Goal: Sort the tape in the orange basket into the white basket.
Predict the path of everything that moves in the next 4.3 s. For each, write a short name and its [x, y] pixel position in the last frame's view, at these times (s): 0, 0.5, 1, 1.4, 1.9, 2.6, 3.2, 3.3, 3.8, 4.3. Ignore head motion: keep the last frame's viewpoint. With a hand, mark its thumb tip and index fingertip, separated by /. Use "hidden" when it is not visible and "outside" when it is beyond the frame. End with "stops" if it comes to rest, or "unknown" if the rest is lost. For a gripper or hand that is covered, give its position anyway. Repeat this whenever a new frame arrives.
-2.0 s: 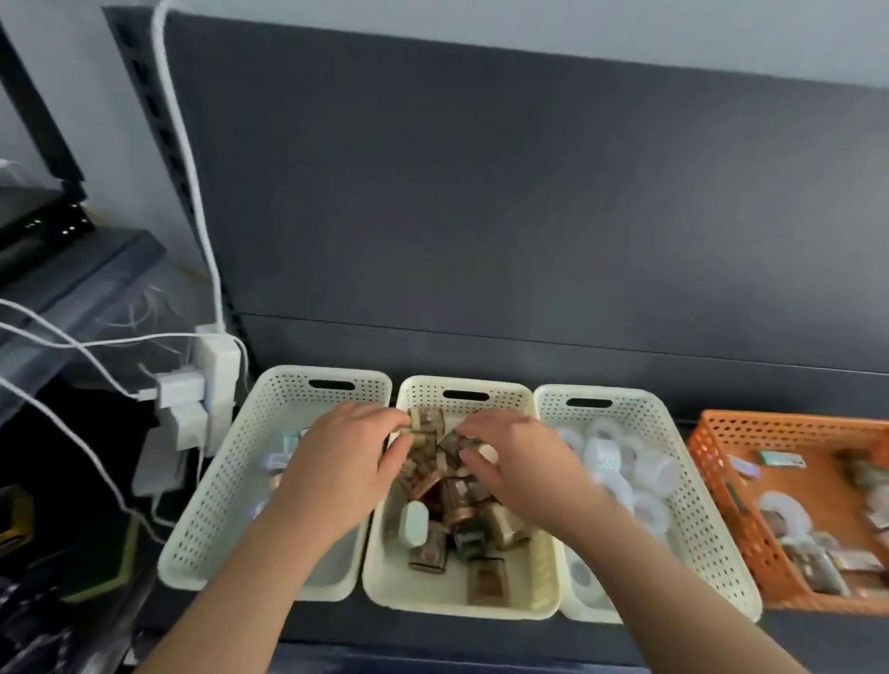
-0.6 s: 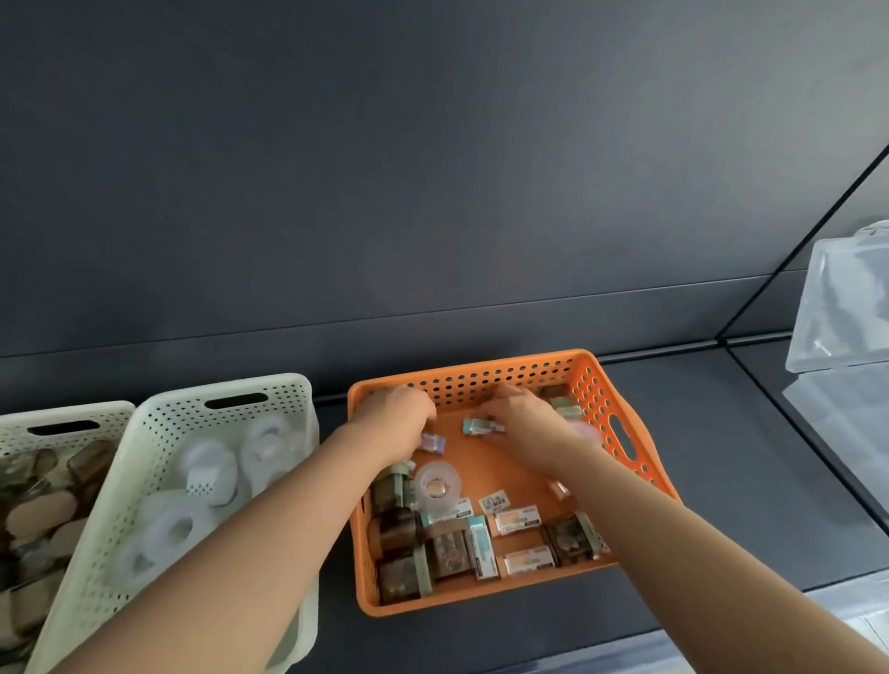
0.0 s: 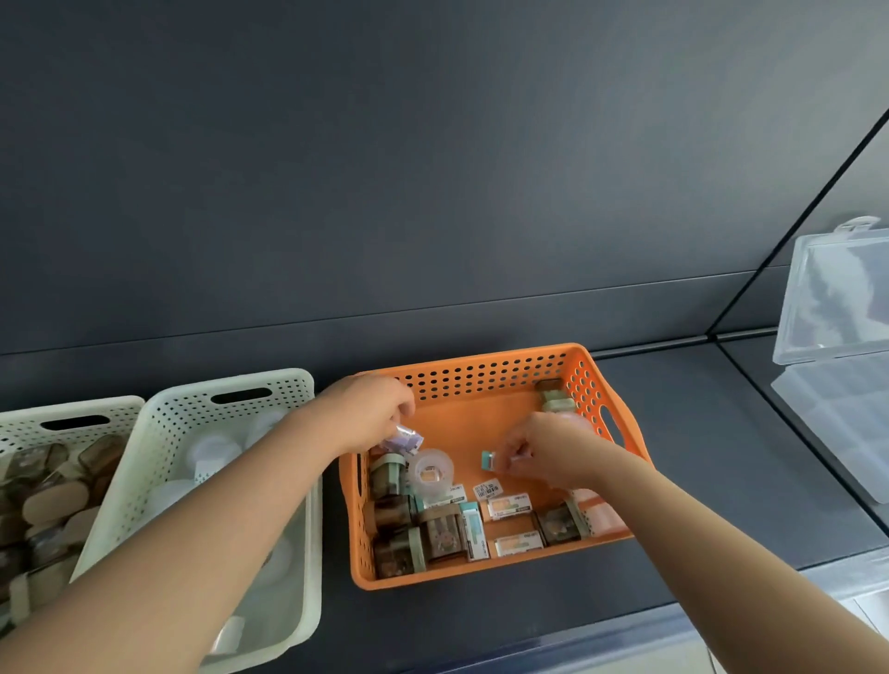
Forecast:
bunch of purple and white erasers: [403, 439] [420, 426] [415, 424] [422, 420] [425, 432] [430, 436] [421, 415] [407, 403] [57, 467] outside
teal and white eraser: [492, 460] [489, 458] [488, 432] [477, 431] [472, 437] [488, 441] [472, 420] [457, 411] [152, 426] outside
purple and white eraser: hidden [427, 435] [427, 435] [427, 435] [445, 434] [458, 444] stops
orange and white eraser: [508, 506] [497, 493] [487, 460] [469, 446] [469, 454] [475, 460] [484, 458] stops
left hand: [399, 422]/[412, 413] [404, 441]/[414, 433] [408, 435]/[420, 411] [415, 430]/[429, 404] [421, 434]/[426, 416] [429, 444]/[433, 424] [423, 422]/[432, 399] [411, 413]/[419, 386] [69, 485]/[75, 443] outside
right hand: [498, 466]/[496, 475] [497, 494]/[490, 479] [484, 462]/[492, 453] [474, 448]/[459, 436] [463, 455]/[447, 438] [479, 457]/[472, 439] [480, 424]/[470, 419] [463, 415]/[456, 409] [166, 434]/[153, 422] outside

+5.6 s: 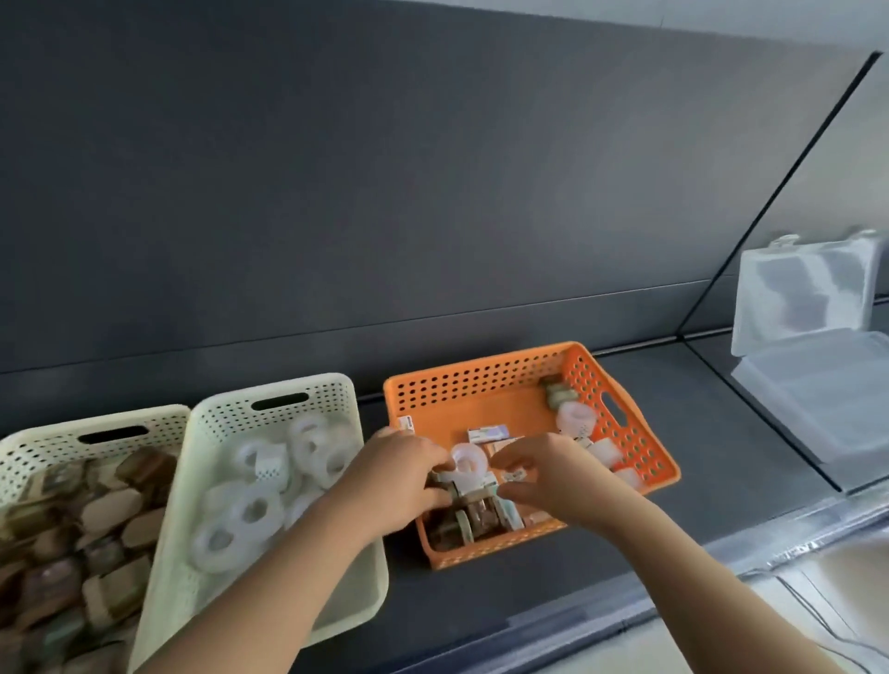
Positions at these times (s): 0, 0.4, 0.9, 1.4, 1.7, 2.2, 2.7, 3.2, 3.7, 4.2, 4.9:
brown pencil sharpener: hidden hidden [436, 460] [281, 472] [8, 591] hidden hidden hidden hidden hidden hidden
tan-capped pencil sharpener: [481, 511] [481, 511] [484, 514] [364, 450] [132, 543] hidden hidden hidden hidden hidden hidden
green pencil sharpener: [426, 461] [426, 461] [426, 461] [426, 461] [426, 461] [426, 461] [426, 461] [434, 459] [415, 434] [44, 589] outside
green pencil sharpener: [450, 531] [450, 531] [450, 531] [450, 531] [450, 531] [450, 531] [450, 531] [449, 535] [457, 473] [174, 524] [72, 673]
left hand: [458, 491]/[455, 462] [448, 483]/[463, 461] [439, 469]/[450, 434] [275, 492]/[289, 447] [1, 592]/[5, 545] [80, 523]/[104, 484] [438, 454]/[442, 423] [437, 467]/[433, 445] [431, 451]/[423, 397] [86, 608]/[47, 532] outside
right hand: [496, 486]/[488, 461] [488, 512]/[473, 478] [488, 527]/[464, 495] [365, 460]/[354, 425] [131, 553]/[124, 517] [194, 503]/[191, 476] [462, 498]/[457, 476] [455, 534]/[441, 514] [464, 473]/[454, 455] [195, 507]/[174, 481] [70, 647]/[73, 620]

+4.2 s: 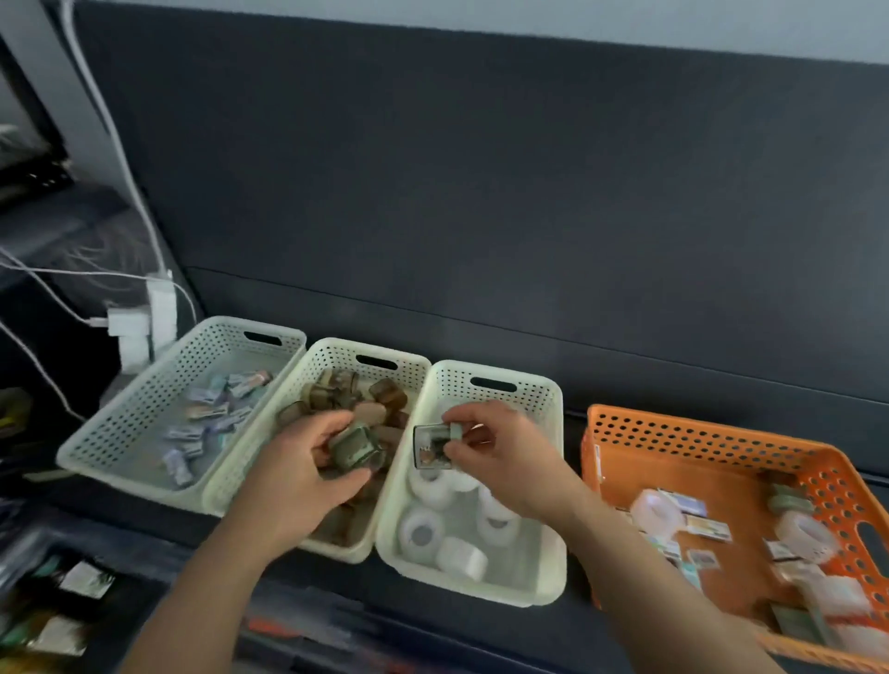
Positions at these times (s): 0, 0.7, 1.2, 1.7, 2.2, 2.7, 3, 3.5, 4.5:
clear tape roll: [656, 513] [656, 513] [666, 516] [676, 518] [687, 521] [647, 484] [496, 484] [450, 517] hidden
clear tape roll: [806, 536] [806, 536] [806, 536] [806, 536] [800, 530] [721, 496] [581, 498] [512, 546] hidden
green pencil sharpener: [356, 449] [272, 493] hidden hidden hidden hidden hidden hidden hidden
green pencil sharpener: [438, 446] [341, 513] hidden hidden hidden hidden hidden hidden hidden
left hand: [372, 475]/[367, 413] [286, 493]/[295, 453] [474, 467]/[479, 460] [719, 526]/[720, 498] [718, 544]/[701, 485] [677, 507]/[669, 439] [521, 512]/[519, 445] [469, 535]/[466, 473] outside/[875, 571]
right hand: [451, 441]/[440, 415] [345, 496]/[344, 479] [550, 494]/[549, 469] [858, 573]/[840, 541] [815, 545]/[789, 512] [734, 504]/[721, 474] [594, 505]/[583, 487] [526, 539]/[509, 528] outside

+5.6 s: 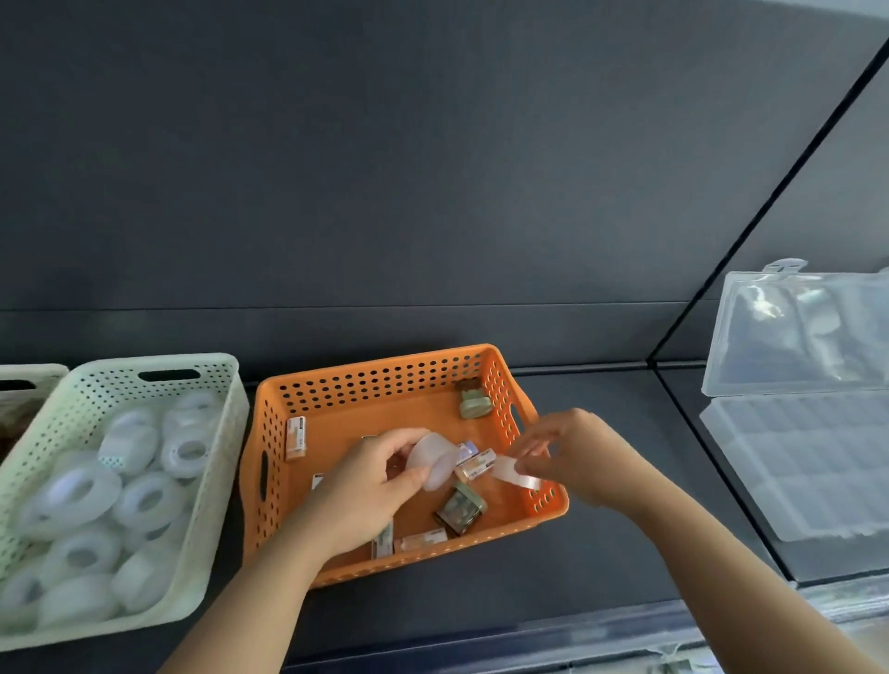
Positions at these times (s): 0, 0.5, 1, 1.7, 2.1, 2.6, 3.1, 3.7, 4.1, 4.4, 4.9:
clear tape roll: [432, 459] [198, 471] [14, 558] hidden hidden hidden hidden hidden hidden hidden hidden
clear tape roll: [515, 472] [285, 457] [137, 528] hidden hidden hidden hidden hidden hidden hidden hidden
purple and white eraser: [390, 442] [390, 442] [390, 442] [390, 442] [392, 441] [375, 435] [401, 438] [374, 429] [147, 434] outside outside
orange and white eraser: [411, 457] [411, 457] [411, 457] [411, 457] [411, 457] [411, 457] [410, 448] [393, 432] [164, 423] outside outside
pair of orange and purple erasers: [472, 460] [472, 460] [472, 460] [472, 460] [472, 460] [446, 467] [442, 445] [439, 426] [273, 392] outside outside
left hand: [429, 465]/[436, 422] [196, 479]/[210, 437] [21, 578]/[54, 518] [345, 458]/[358, 426] [392, 450]/[399, 409] [379, 448]/[374, 440] [420, 465]/[402, 434] [397, 447]/[384, 431] [180, 444]/[165, 446] outside outside
right hand: [517, 463]/[507, 460] [282, 442]/[272, 440] [104, 540]/[102, 534] [459, 455]/[455, 435] [483, 458]/[463, 448] [464, 466]/[458, 453] [441, 458]/[441, 446] [433, 436]/[442, 442] [267, 407]/[276, 422] outside outside

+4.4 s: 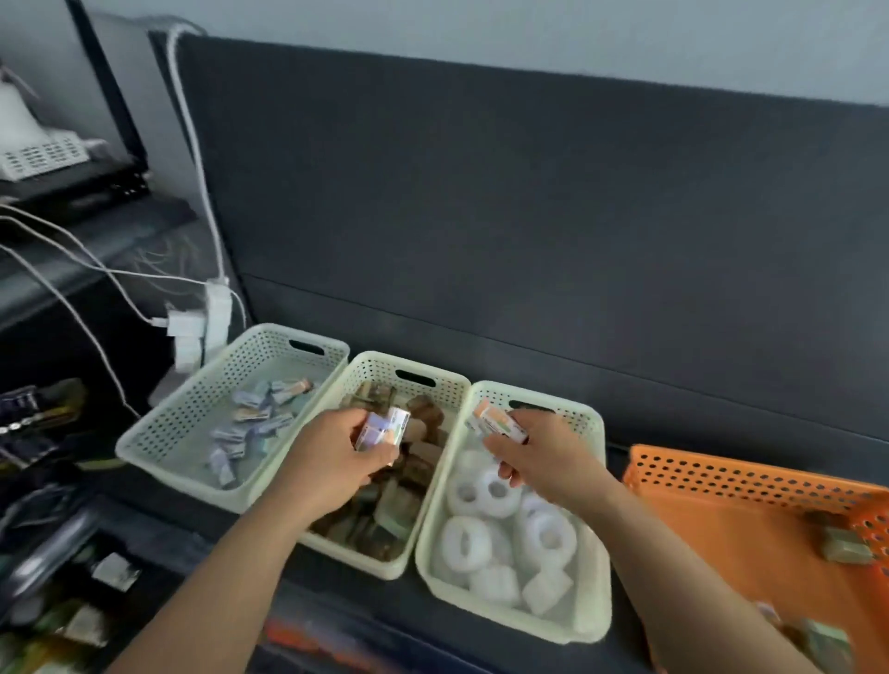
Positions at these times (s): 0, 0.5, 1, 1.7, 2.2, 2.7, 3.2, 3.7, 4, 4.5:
green pencil sharpener: [840, 539] [840, 539] [840, 539] [840, 539] [840, 543] [821, 574] [845, 602] [722, 486] [521, 439] [409, 438]
green pencil sharpener: [825, 646] [825, 646] [825, 646] [825, 646] [825, 646] [825, 646] [838, 656] [669, 495] [431, 436] [343, 451]
purple and white eraser: [372, 431] [201, 421] hidden hidden hidden hidden hidden hidden hidden hidden
orange and white eraser: [396, 425] [212, 418] hidden hidden hidden hidden hidden hidden hidden hidden
pair of orange and purple erasers: [495, 422] [268, 409] hidden hidden hidden hidden hidden hidden hidden hidden
left hand: [397, 446]/[394, 436] [213, 440]/[208, 427] [243, 404]/[253, 404] [746, 550]/[749, 538] [760, 575]/[755, 541] [808, 624]/[790, 576] outside/[840, 625] [677, 508]/[674, 454] [439, 442]/[434, 408] [343, 447]/[348, 416]
right hand: [491, 438]/[499, 452] [266, 414]/[282, 409] [311, 398]/[312, 388] [846, 601]/[840, 571] [867, 563]/[841, 519] [819, 584]/[832, 553] [852, 616]/[861, 578] [739, 494]/[733, 452] [524, 446]/[527, 407] [415, 427]/[413, 400]

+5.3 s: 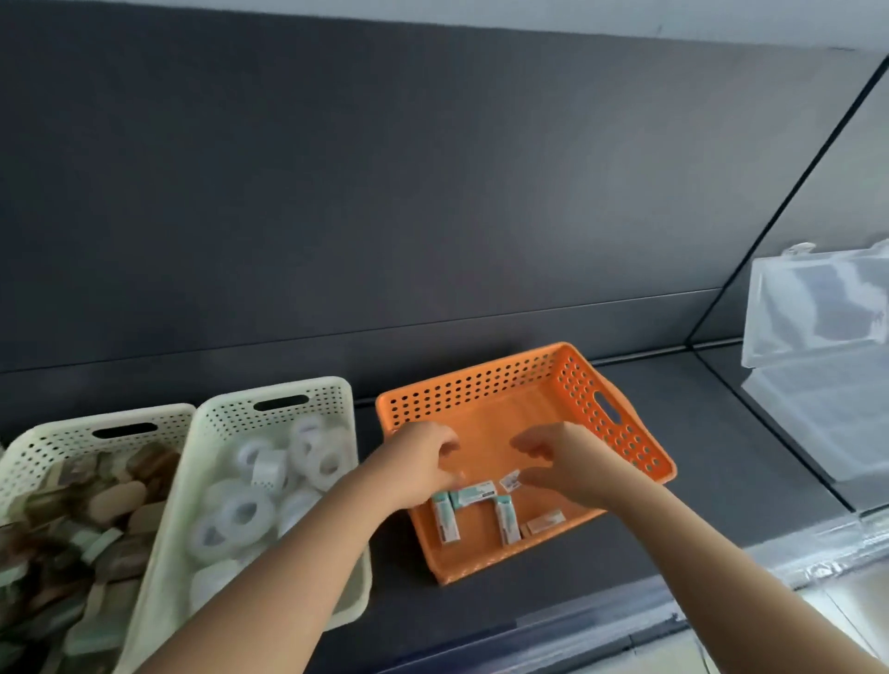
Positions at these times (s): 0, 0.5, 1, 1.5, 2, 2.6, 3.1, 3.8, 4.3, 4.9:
bunch of teal and orange erasers: [472, 493] [472, 493] [476, 487] [466, 443] [456, 453] [476, 483] [482, 535] [340, 437] outside outside
pair of teal and orange erasers: [524, 520] [524, 520] [512, 522] [517, 496] [531, 516] [542, 482] [541, 482] [441, 425] outside hidden
left hand: [467, 477]/[463, 435] [455, 497]/[454, 476] [481, 497]/[473, 470] [466, 455]/[458, 451] [461, 470]/[460, 458] [478, 496]/[470, 475] [489, 559]/[469, 508] [350, 446]/[338, 451] outside outside
right hand: [519, 475]/[509, 441] [505, 517]/[501, 492] [510, 513]/[521, 495] [521, 502]/[516, 480] [547, 522]/[518, 496] [539, 491]/[547, 486] [536, 495]/[545, 487] [434, 435]/[441, 442] outside/[5, 533] outside

